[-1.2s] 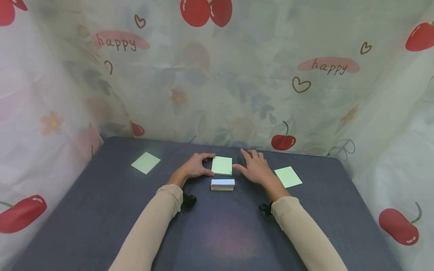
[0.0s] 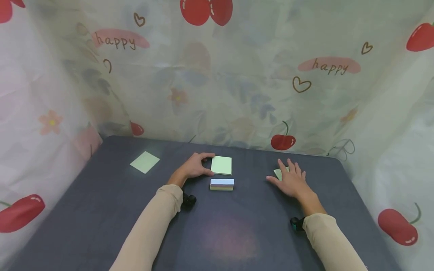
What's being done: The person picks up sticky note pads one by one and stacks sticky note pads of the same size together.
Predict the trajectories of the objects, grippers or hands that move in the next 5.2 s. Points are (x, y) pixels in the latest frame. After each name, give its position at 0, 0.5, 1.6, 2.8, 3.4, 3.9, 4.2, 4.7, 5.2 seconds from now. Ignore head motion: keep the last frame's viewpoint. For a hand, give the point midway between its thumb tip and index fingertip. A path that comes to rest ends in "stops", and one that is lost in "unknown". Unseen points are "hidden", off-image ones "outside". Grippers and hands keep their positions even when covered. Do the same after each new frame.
light green square sticky note pad: (287, 177) (286, 178) (279, 182) (264, 170) (245, 160) (233, 158) (234, 160) (232, 157) (233, 161)
right hand: (271, 166) (276, 171) (277, 178) (266, 160) (250, 153) (240, 151) (239, 152) (237, 154) (239, 156)

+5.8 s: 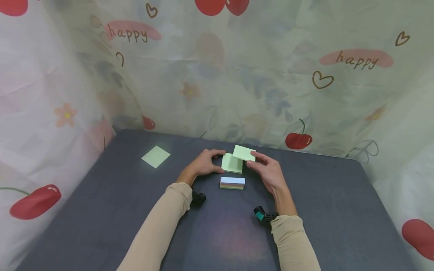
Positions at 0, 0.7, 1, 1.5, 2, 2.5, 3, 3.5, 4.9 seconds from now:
light green square sticky note pad: (245, 154) (248, 156) (249, 156) (247, 155) (245, 163) (242, 166) (242, 166) (247, 164) (234, 159)
right hand: (248, 157) (254, 155) (254, 155) (252, 156) (247, 164) (244, 168) (243, 168) (249, 158) (237, 158)

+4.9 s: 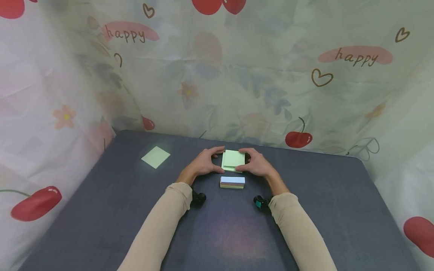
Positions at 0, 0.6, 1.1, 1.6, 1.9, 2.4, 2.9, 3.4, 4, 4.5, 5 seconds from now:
left hand: (225, 158) (225, 158) (225, 158) (224, 158) (221, 157) (206, 151) (177, 148) (161, 150) (157, 153) (157, 155) (160, 158)

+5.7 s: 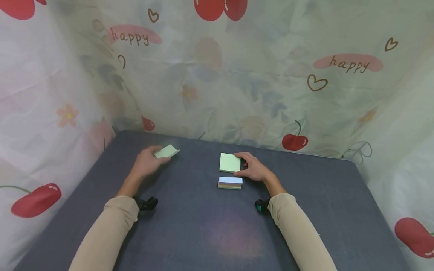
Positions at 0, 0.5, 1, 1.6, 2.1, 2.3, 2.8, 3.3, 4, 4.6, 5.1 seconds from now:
light green square sticky note pad: (167, 152) (180, 146) (201, 146) (210, 142) (217, 145) (219, 150) (225, 158) (226, 160) (229, 161) stops
left hand: (167, 151) (178, 145) (195, 140) (204, 138) (214, 143) (218, 148) (225, 156) (225, 158) stops

